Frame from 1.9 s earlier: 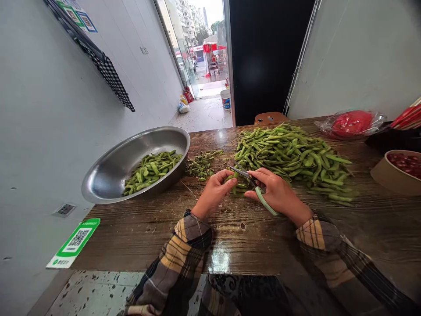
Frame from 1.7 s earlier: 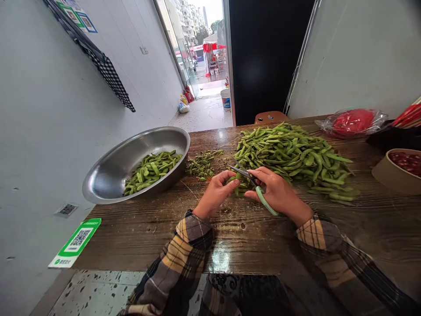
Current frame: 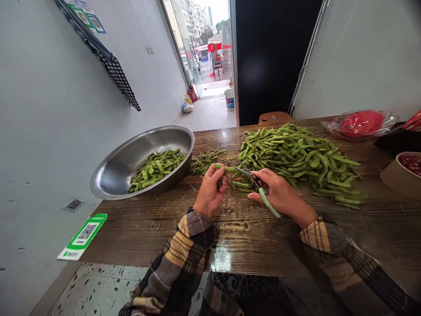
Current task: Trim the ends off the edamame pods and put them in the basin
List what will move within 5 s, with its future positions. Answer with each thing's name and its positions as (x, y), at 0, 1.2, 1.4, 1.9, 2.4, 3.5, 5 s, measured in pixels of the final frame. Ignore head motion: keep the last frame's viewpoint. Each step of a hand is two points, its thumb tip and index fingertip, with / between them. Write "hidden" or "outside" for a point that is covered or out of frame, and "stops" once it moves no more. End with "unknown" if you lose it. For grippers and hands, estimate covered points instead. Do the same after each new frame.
green-handled scissors: (259, 185) (264, 178) (263, 181) (261, 184) stops
handful of green edamame pods: (224, 169) (228, 174) (237, 184) (232, 173) (234, 179) (230, 176) (228, 175)
left hand: (227, 170)/(222, 169) (236, 176)/(233, 179) (242, 187)/(244, 186) (239, 177)/(239, 174) (243, 181)/(244, 182) (235, 174)/(231, 173) (236, 175)/(234, 172)
right hand: (249, 195)/(249, 175) (253, 185)/(253, 173) (252, 185)/(253, 173) (251, 192)/(251, 175) stops

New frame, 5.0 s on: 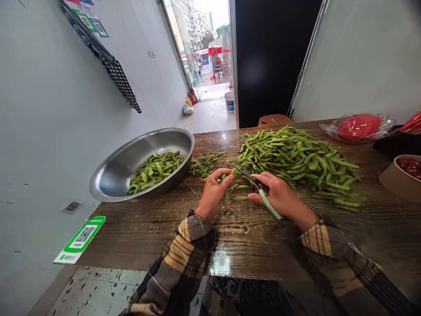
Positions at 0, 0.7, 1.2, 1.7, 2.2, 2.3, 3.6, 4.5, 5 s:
green-handled scissors: (259, 188) (256, 192) (257, 192) (258, 189) (257, 189) (257, 189) (265, 176) (254, 190) (254, 191)
handful of green edamame pods: (228, 176) (231, 183) (229, 182) (225, 185) (227, 193) (226, 193) hidden hidden hidden
left hand: (235, 176)/(233, 174) (243, 183)/(243, 182) (241, 183)/(240, 184) (233, 176)/(228, 174) (238, 179)/(233, 178) (238, 179)/(233, 178) (235, 194)/(235, 194) (238, 182)/(239, 182) (240, 185)/(242, 184)
right hand: (249, 195)/(248, 178) (246, 202)/(244, 183) (248, 198)/(246, 185) (248, 197)/(247, 181) (248, 198)/(247, 181) (248, 197)/(247, 181) (256, 179)/(257, 167) (248, 200)/(245, 184) (249, 200)/(245, 183)

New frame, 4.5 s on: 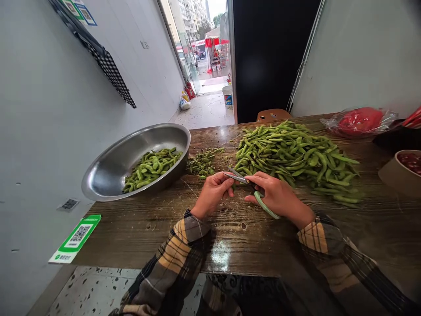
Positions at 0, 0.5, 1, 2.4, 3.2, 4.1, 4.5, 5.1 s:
left hand: (236, 179)/(238, 180) (239, 182)/(241, 182) (241, 187)/(242, 186) (233, 177)/(230, 175) (237, 181)/(234, 181) (236, 186)/(236, 182) (216, 179)/(217, 175) (232, 182)/(230, 183)
right hand: (247, 197)/(244, 181) (248, 198)/(244, 180) (246, 200)/(243, 182) (245, 197)/(243, 183) (242, 201)/(241, 183) (248, 188)/(249, 175) stops

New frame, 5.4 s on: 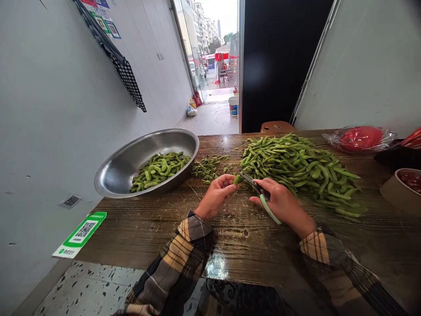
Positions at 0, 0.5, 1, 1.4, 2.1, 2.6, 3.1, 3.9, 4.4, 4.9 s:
green-handled scissors: (260, 192) (257, 195) (258, 196) (259, 194) (256, 193) (257, 194) (265, 187) (267, 183) (265, 186) (260, 195)
handful of green edamame pods: (237, 180) (234, 183) (236, 185) (236, 181) (230, 181) (236, 184) (220, 177) (231, 179) (238, 181) (229, 183)
left hand: (240, 186)/(237, 182) (243, 186)/(243, 187) (246, 189)/(245, 188) (240, 184)/(238, 185) (236, 180)/(232, 181) (243, 185)/(241, 188) (223, 175)/(221, 177) (245, 175)/(243, 175) (242, 186)/(235, 185) (236, 183)/(235, 185)
right hand: (252, 198)/(252, 183) (250, 203)/(248, 185) (249, 205)/(248, 188) (251, 200)/(250, 185) (248, 204)/(248, 185) (249, 202)/(248, 186) (255, 191)/(256, 179) (259, 185)/(259, 175) (255, 190)/(256, 177) (251, 204)/(249, 187)

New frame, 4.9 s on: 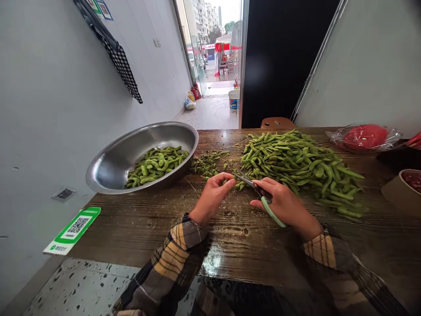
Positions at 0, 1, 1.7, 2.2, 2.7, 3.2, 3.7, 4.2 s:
green-handled scissors: (261, 193) (260, 195) (258, 194) (258, 195) (270, 181) (268, 182) (258, 192) (257, 195)
handful of green edamame pods: (230, 180) (238, 183) (233, 179) (231, 182) (232, 176) (235, 175) (232, 179) (232, 184)
left hand: (237, 180)/(235, 182) (242, 186)/(237, 187) (236, 182)/(232, 180) (232, 179)/(229, 178) (241, 177)/(238, 178) (243, 179)/(241, 178) (242, 182)/(241, 181) (246, 186)/(245, 185)
right hand: (252, 202)/(250, 185) (250, 201)/(249, 187) (248, 201)/(248, 183) (249, 200)/(248, 186) (259, 184)/(260, 172) (258, 184)/(260, 173) (249, 202)/(248, 184) (248, 204)/(246, 186)

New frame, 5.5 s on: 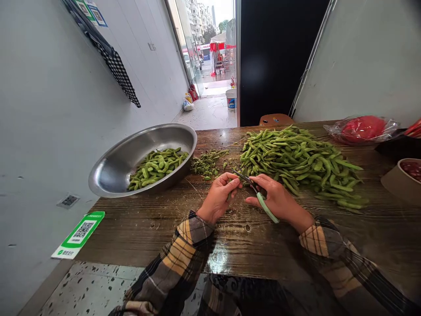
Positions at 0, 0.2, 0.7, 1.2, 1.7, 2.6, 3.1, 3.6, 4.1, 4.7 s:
green-handled scissors: (257, 192) (257, 192) (262, 186) (263, 181) (265, 180) (259, 190) (258, 192) (263, 185) (262, 187) (268, 183)
handful of green edamame pods: (233, 182) (232, 182) (221, 182) (229, 177) (228, 174) (232, 180) (233, 181) (230, 172) (235, 174) (219, 178)
left hand: (242, 180)/(237, 181) (241, 180)/(237, 181) (229, 174)/(225, 175) (237, 177)/(236, 179) (238, 172)/(236, 177) (246, 180)/(246, 179) (250, 182)/(250, 182) (231, 169)/(229, 170) (237, 173)/(235, 172) (222, 167)/(220, 170)
right hand: (247, 199)/(246, 180) (247, 199)/(246, 182) (251, 190)/(252, 178) (253, 184)/(253, 173) (254, 185)/(256, 172) (250, 197)/(248, 181) (248, 200)/(246, 183) (252, 191)/(252, 176) (250, 192)/(251, 175) (254, 185)/(254, 175)

